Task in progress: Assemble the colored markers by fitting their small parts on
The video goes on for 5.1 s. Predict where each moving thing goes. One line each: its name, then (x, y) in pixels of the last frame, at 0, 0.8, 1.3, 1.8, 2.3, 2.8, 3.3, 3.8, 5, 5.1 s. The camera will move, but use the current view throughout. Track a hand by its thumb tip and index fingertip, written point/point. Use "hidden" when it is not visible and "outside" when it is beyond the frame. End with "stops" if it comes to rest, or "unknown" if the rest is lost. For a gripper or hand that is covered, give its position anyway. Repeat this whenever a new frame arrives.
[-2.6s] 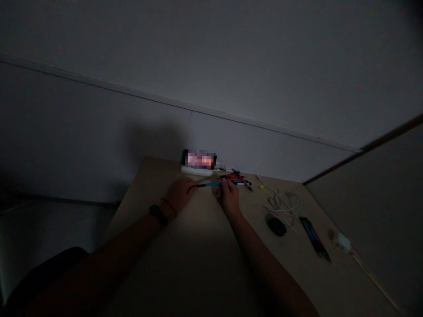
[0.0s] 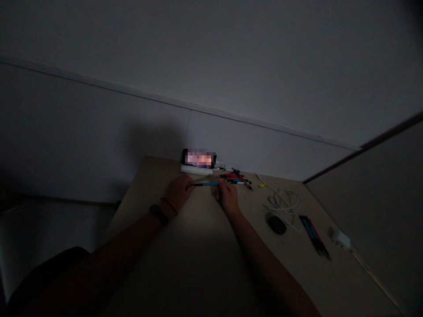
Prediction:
blue marker with black grip: (208, 185) (206, 186) (207, 185) (210, 185) (210, 183) (214, 185) (230, 174) (235, 173) (234, 178) (234, 178)
left hand: (193, 187)/(194, 185) (193, 188)/(194, 190) (193, 188)/(192, 189) (198, 191)/(198, 191) (199, 188)/(198, 186) (203, 193)/(201, 196) (200, 192)/(202, 193) (199, 191)/(201, 193) (198, 184)/(197, 193) (198, 185)/(197, 193)
right hand: (219, 179)/(218, 195) (218, 180)/(219, 194) (218, 179)/(216, 188) (222, 177)/(217, 177) (222, 177)/(219, 184) (209, 185)/(208, 194) (227, 176)/(227, 174) (234, 177)/(232, 174) (202, 189)/(197, 189) (202, 189)/(197, 189)

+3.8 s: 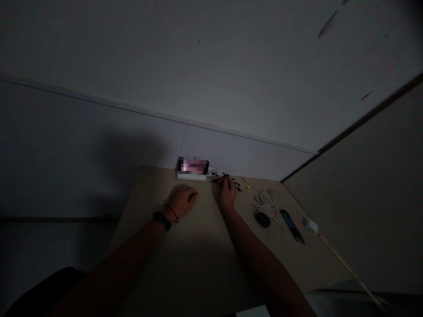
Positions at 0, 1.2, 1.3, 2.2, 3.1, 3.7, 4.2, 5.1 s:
red marker with black grip: (228, 182) (228, 182) (228, 182) (228, 182) (228, 182) (230, 183) (232, 185) (238, 185)
right hand: (226, 180)/(224, 178) (199, 193)/(194, 194) (199, 193)/(194, 194) (199, 196)/(194, 195) (227, 187)/(229, 182) (230, 191)/(228, 184) (230, 187)/(230, 184) (238, 187)/(239, 182)

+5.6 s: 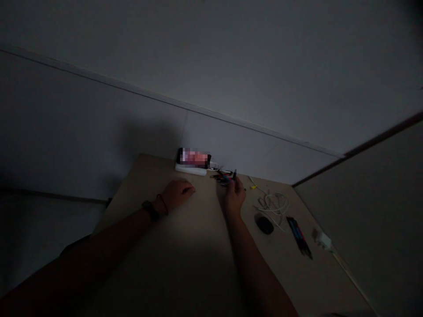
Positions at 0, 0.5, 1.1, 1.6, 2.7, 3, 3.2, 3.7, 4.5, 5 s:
red marker with black grip: (235, 180) (199, 201) (197, 193) (191, 197) (189, 191) (195, 188) (204, 184) (195, 188) stops
left hand: (195, 190)/(190, 197) (195, 187)/(190, 196) (196, 198)/(199, 187) (198, 200)/(204, 190) (199, 191)/(204, 194) (198, 189)/(198, 193) (196, 185)/(195, 183) (197, 192)/(195, 189) (198, 193)/(197, 193) (198, 193)/(198, 193)
right hand: (232, 180)/(233, 176) (196, 194)/(198, 197) (203, 191)/(204, 191) (198, 195)/(198, 194) (207, 184)/(206, 198) (212, 183)/(212, 195) (220, 179)/(220, 192) (207, 184)/(204, 198) stops

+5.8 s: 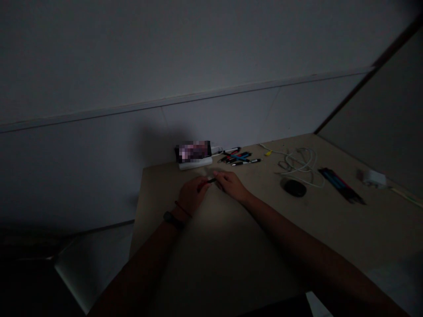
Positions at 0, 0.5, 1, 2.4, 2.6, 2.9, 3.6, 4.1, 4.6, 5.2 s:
right hand: (213, 171)/(220, 186) (214, 171)/(221, 187) (214, 171)/(221, 187) (212, 172)/(220, 192) (214, 171)/(220, 193) (213, 174)/(222, 195) (213, 171)/(221, 192) (213, 171)/(220, 190) stops

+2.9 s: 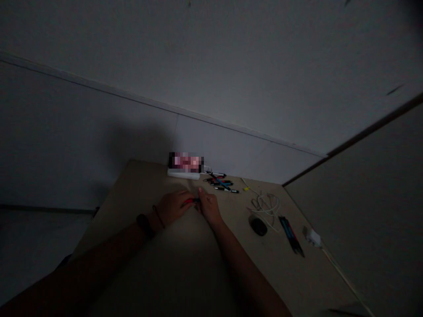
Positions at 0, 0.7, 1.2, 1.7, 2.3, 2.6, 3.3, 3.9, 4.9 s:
left hand: (192, 204)/(195, 201) (193, 200)/(190, 204) (192, 199)/(190, 203) (190, 200)/(186, 197) (191, 198)/(190, 199) (191, 196)/(189, 201) (191, 198)/(188, 200) (190, 196)/(185, 208) (191, 197)/(188, 200)

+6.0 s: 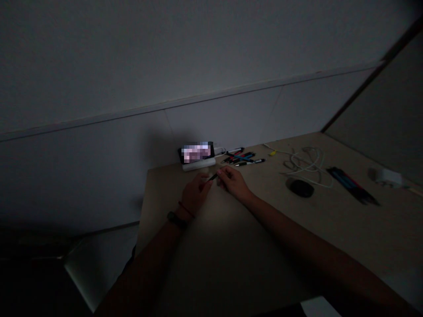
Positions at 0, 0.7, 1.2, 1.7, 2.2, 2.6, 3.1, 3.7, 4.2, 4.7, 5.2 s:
left hand: (211, 182)/(209, 180) (208, 181)/(208, 188) (207, 179)/(207, 185) (207, 178)/(207, 185) (215, 187)/(214, 183) (214, 185)/(216, 185) (216, 187)/(214, 184) (210, 182)/(211, 194) (216, 187)/(210, 186) (209, 182)/(211, 194) (213, 185)/(213, 186)
right hand: (217, 170)/(219, 177) (217, 172)/(217, 169) (222, 175)/(217, 176) (223, 166)/(226, 173) (211, 176)/(221, 194) stops

